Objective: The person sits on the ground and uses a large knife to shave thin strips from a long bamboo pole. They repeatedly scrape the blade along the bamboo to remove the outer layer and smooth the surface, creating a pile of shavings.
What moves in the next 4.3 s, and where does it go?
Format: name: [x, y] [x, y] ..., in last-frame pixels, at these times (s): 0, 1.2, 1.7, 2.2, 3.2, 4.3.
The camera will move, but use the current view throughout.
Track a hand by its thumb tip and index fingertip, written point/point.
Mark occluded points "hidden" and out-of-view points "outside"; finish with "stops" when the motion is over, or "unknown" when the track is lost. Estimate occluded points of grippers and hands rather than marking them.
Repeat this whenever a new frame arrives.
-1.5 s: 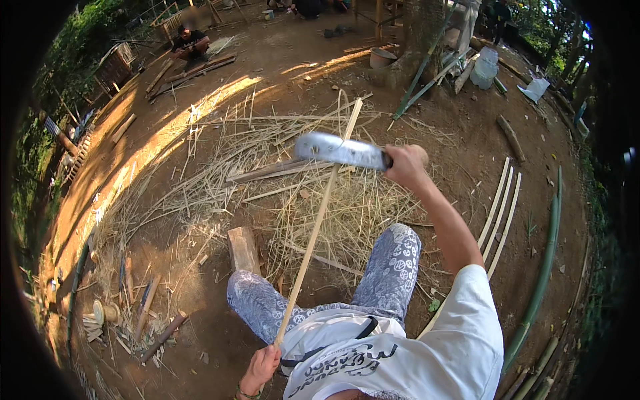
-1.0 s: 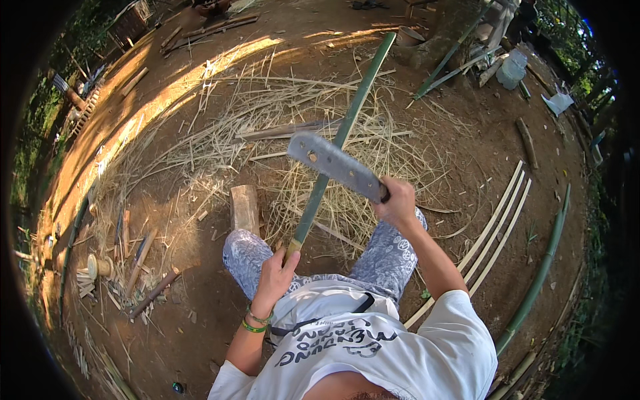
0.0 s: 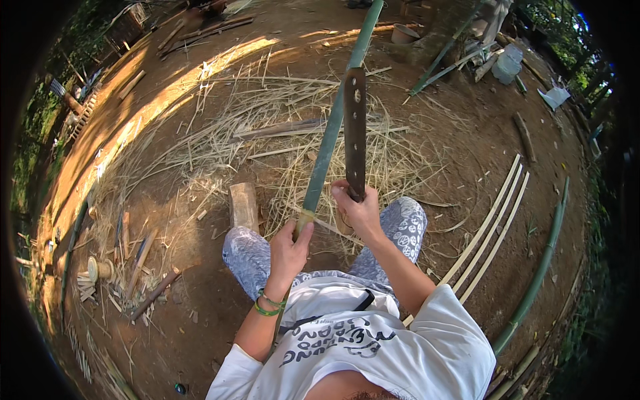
large knife with perforated blade: [355, 150] [298, 224] [323, 177] [346, 135] [333, 146] [400, 118]
long split bamboo strip: [324, 160] [322, 161] [325, 155] [331, 153] [312, 172] [317, 161]
left hand: [311, 225]/[303, 239] [305, 222]/[308, 227] [307, 223]/[306, 238] [307, 232]/[304, 249] [280, 284]/[276, 299] [290, 262]/[294, 267]
right hand: [333, 192]/[335, 191] [325, 235]/[336, 231] [348, 199]/[356, 193] [360, 171]/[366, 170] [373, 146]/[376, 142] [405, 149]/[412, 153]

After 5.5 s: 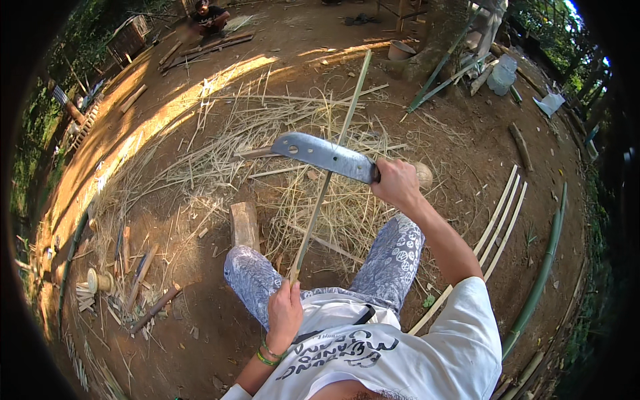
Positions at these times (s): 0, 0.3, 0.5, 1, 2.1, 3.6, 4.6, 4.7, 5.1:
large knife with perforated blade: [342, 161] [395, 112] [424, 96] [315, 236] [427, 96] [329, 216] [356, 201] [346, 215] [315, 230]
long split bamboo strip: [324, 190] [328, 204] [332, 209] [337, 191] [345, 209] [343, 184] [337, 190] [331, 187] [329, 189]
left hand: [298, 285]/[294, 292] [278, 321]/[276, 324] [278, 322]/[279, 321] [301, 280]/[297, 286] [285, 318]/[280, 321] [322, 236]/[322, 244] [319, 222]/[323, 234] [313, 220]/[317, 230] [314, 236]/[316, 236]
right hand: [378, 180]/[383, 174] [414, 136]/[420, 135] [431, 123]/[438, 126] [357, 238]/[361, 228] [447, 118]/[452, 115] [357, 234]/[363, 230] [335, 254]/[340, 246] [334, 265]/[339, 257] [350, 251]/[359, 242]

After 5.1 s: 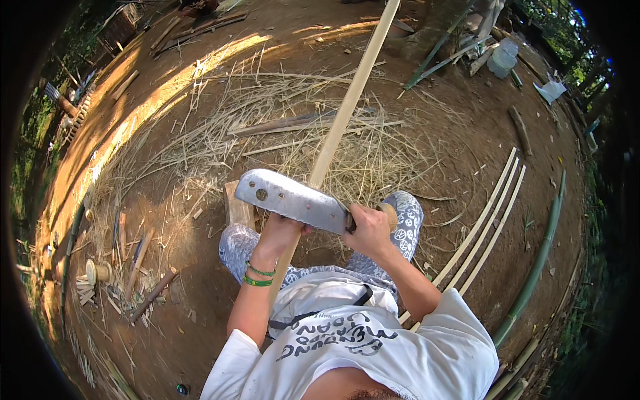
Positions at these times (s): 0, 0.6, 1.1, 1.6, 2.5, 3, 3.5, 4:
large knife with perforated blade: [310, 206] [303, 201] [312, 193] [312, 193] [310, 192] [355, 121] [398, 91] [381, 101]
long split bamboo strip: [324, 163] [325, 162] [328, 158] [321, 158] [317, 160] [326, 180] [311, 179] [310, 182]
left hand: [309, 212]/[311, 211] [310, 213]/[314, 212] [307, 222]/[314, 210] [309, 224]/[314, 205] [300, 243]/[307, 222] [292, 274]/[303, 256] [267, 301]/[278, 285] [271, 300]/[280, 283]
right hand: [346, 227]/[354, 218] [345, 209]/[349, 201] [350, 194]/[355, 186] [351, 193]/[355, 185] [353, 187]/[357, 180] [373, 160]/[379, 154] [405, 123]/[411, 124] [353, 120]/[352, 124]

